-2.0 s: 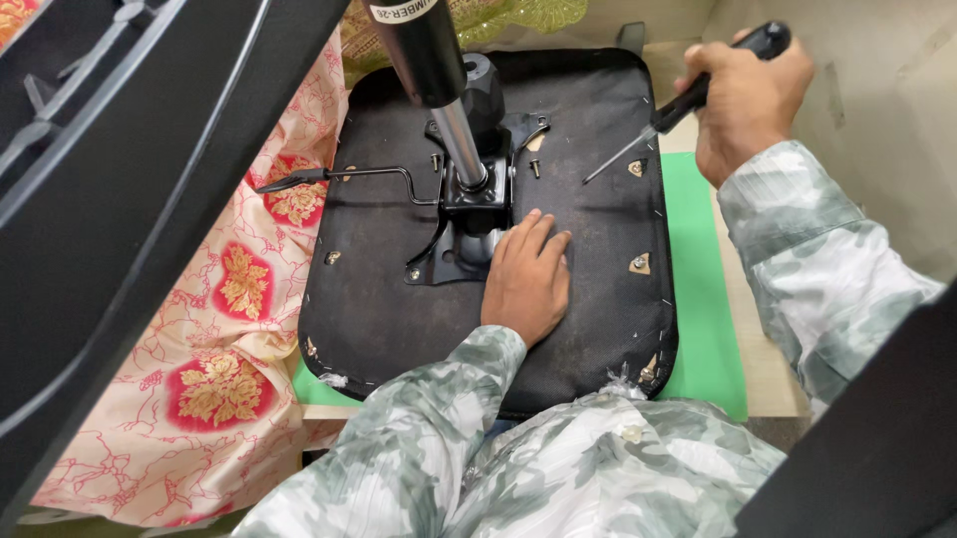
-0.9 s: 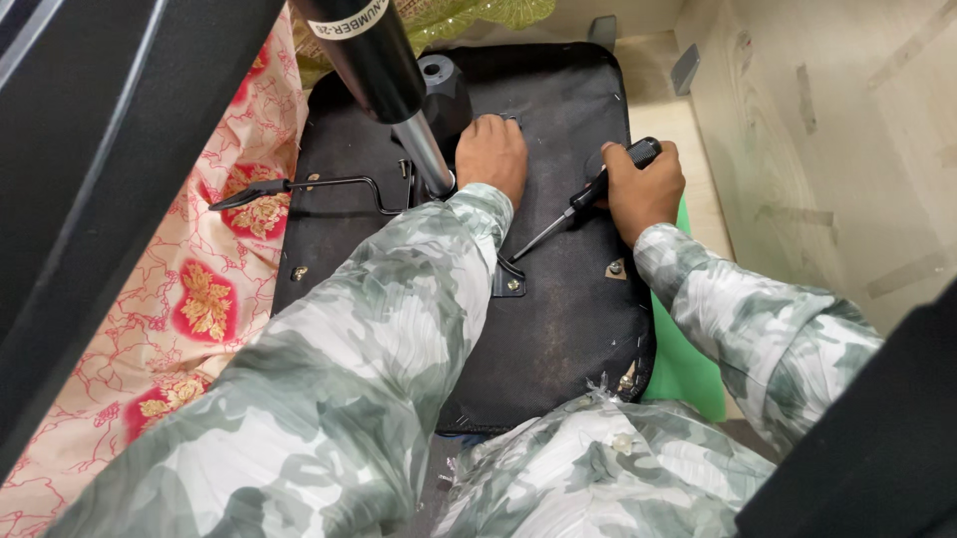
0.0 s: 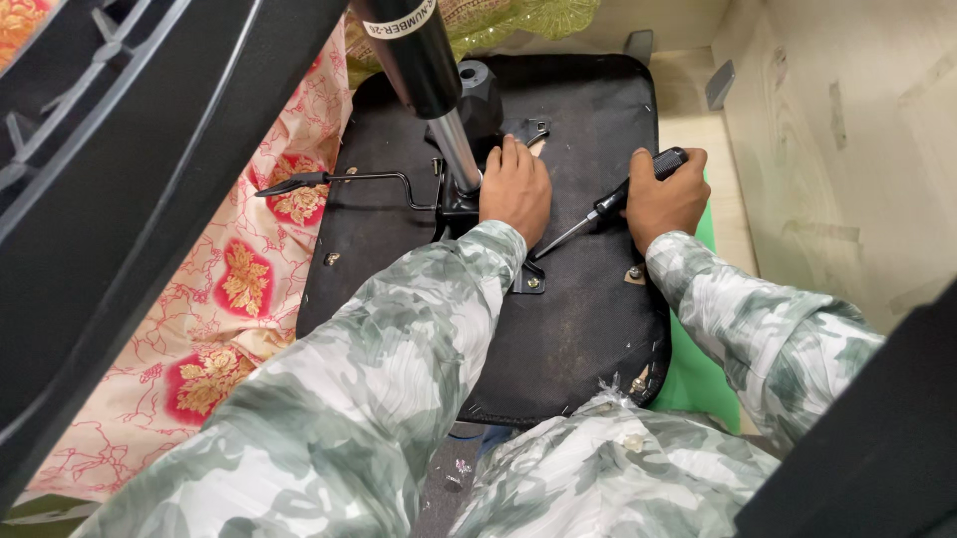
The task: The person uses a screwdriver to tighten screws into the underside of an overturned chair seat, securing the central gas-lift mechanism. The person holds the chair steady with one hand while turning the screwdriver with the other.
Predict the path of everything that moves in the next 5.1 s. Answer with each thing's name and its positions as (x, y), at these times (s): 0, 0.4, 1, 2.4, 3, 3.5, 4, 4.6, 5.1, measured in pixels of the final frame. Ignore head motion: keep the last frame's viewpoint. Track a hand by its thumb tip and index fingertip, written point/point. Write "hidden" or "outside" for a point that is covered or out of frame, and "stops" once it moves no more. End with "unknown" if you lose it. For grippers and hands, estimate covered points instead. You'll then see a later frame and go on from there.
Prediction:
black-handled screwdriver: (610, 203) (610, 200) (608, 200) (606, 198) (604, 200) (606, 201) (606, 199) (610, 134) (604, 138)
left hand: (532, 186)/(524, 160) (538, 173)/(530, 138) (526, 179)/(524, 166) (558, 121)/(564, 114) (554, 115)/(559, 110) (545, 116)/(549, 109) (547, 124)/(549, 110) (554, 149)/(544, 125) (549, 134)/(549, 125)
right hand: (639, 151)/(665, 159) (638, 150)/(662, 157) (637, 147)/(659, 154) (626, 144)/(652, 156) (625, 145)/(649, 158) (625, 145)/(650, 157) (626, 145)/(648, 156) (634, 78)/(655, 82) (626, 76)/(649, 78)

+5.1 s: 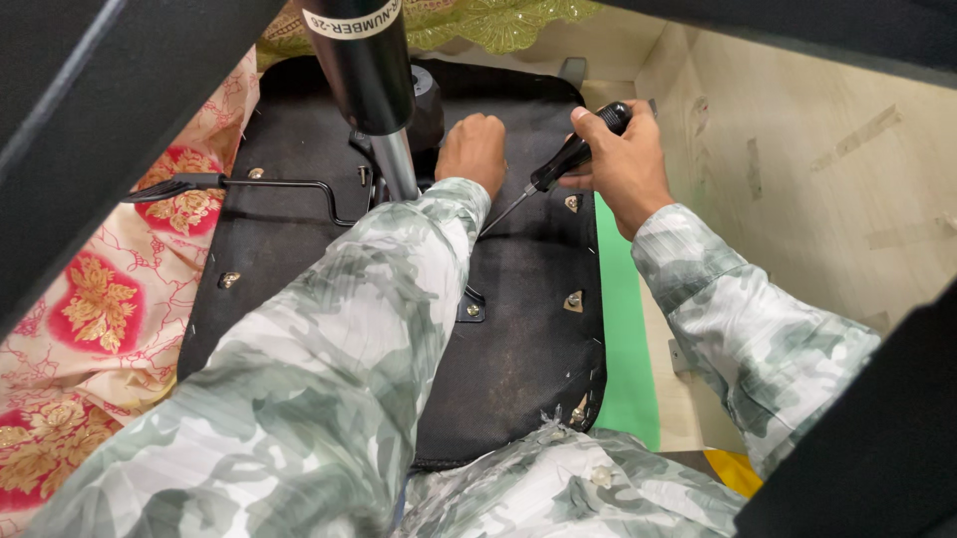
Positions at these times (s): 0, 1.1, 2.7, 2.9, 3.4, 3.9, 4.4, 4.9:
black-handled screwdriver: (553, 169) (508, 58) (502, 67) (500, 71) (497, 71) (497, 77) (513, 82) (517, 73)
left hand: (489, 154)/(489, 145) (486, 137)/(479, 127) (485, 140)/(483, 128) (485, 140)/(482, 129) (486, 175)/(473, 156) (482, 204)/(473, 167) (488, 220)/(475, 172) (488, 221)/(475, 173)
right hand: (580, 111)/(598, 114) (510, 10)/(520, 17) (500, 22)/(513, 36) (493, 31)/(511, 32) (513, 70)/(508, 34) (476, 17)/(489, 13) (512, 41)/(524, 35) (511, 41)/(519, 27)

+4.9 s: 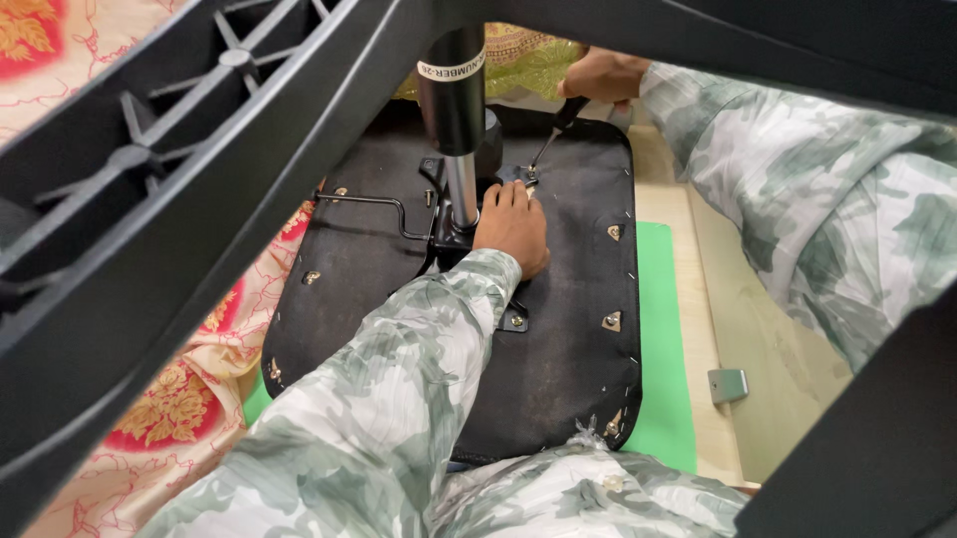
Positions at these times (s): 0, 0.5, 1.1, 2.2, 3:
black-handled screwdriver: (567, 114) (558, 117) stops
left hand: (535, 240)/(526, 198) (537, 243)/(526, 195) (535, 243)/(527, 196) (551, 223)/(533, 171) (552, 222)/(534, 172)

